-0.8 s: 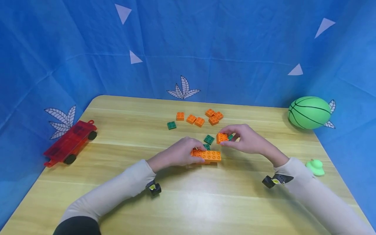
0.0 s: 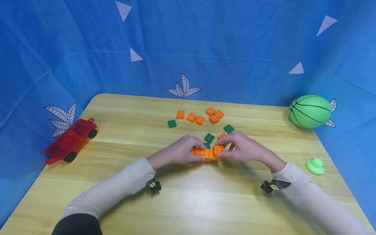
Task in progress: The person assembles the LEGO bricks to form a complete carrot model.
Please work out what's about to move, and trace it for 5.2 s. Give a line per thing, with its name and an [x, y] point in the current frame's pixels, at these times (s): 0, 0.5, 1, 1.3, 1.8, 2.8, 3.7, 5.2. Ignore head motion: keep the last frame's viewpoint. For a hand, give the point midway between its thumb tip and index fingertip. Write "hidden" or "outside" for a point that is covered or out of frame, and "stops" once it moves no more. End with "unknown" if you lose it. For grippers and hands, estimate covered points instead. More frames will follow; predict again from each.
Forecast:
left hand: [207, 155] [207, 155] [207, 155] [207, 155] [207, 155] [207, 155] [206, 155] [193, 155]
right hand: [216, 152] [215, 153] [216, 153] [217, 152] [216, 152] [216, 153] [216, 150] [204, 120]

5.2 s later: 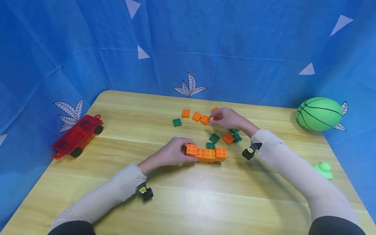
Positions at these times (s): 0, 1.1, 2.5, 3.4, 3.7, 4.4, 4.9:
orange square LEGO brick: [186, 114] [187, 114] [202, 145] [202, 150] stops
left hand: [198, 155] [190, 114] [206, 147] [205, 151] [204, 151] [202, 154] [206, 152]
right hand: [210, 120] [206, 130] [217, 156] stops

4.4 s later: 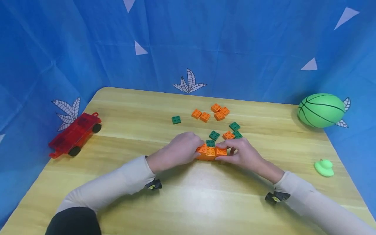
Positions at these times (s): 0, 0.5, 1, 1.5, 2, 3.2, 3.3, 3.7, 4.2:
orange square LEGO brick: [205, 117] [205, 117] [205, 117] [205, 117] [205, 117] [205, 117] [204, 117] [207, 115] [218, 126]
right hand: [217, 153] [216, 153] [216, 155] [215, 154] [216, 154] [205, 118] [206, 120] [207, 117] [216, 127]

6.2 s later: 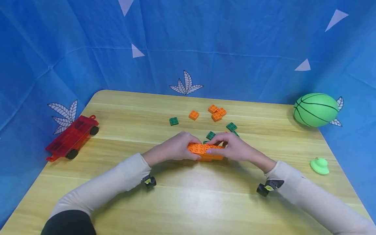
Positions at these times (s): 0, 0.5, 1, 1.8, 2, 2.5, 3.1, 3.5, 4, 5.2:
orange square LEGO brick: [194, 115] [194, 115] [194, 115] [194, 115] [194, 115] [194, 115] [194, 115] [194, 120] [194, 126] [193, 146]
left hand: [203, 154] [203, 154] [203, 155] [203, 155] [203, 154] [202, 140] [197, 115] [197, 121] [198, 128] [197, 148]

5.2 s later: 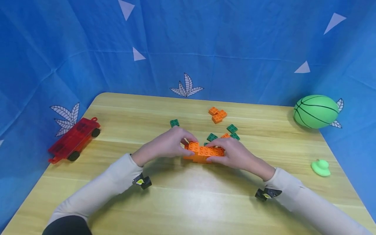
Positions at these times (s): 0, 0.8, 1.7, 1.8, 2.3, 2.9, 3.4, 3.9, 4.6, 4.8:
right hand: [207, 153] [205, 155] [206, 156] [206, 156] [206, 155] [206, 156] [206, 156] [206, 157] [224, 134] [224, 140]

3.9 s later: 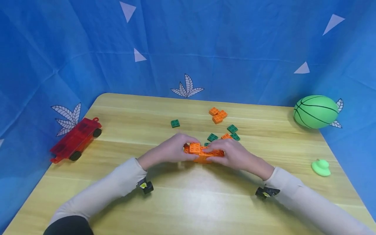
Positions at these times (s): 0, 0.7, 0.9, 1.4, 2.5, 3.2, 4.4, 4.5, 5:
orange square LEGO brick: [226, 136] [226, 136] [225, 138] [225, 137] [216, 149] [215, 149] [206, 148] stops
right hand: [206, 157] [224, 134] [224, 140] [223, 138] [213, 150] [213, 153] [204, 151] stops

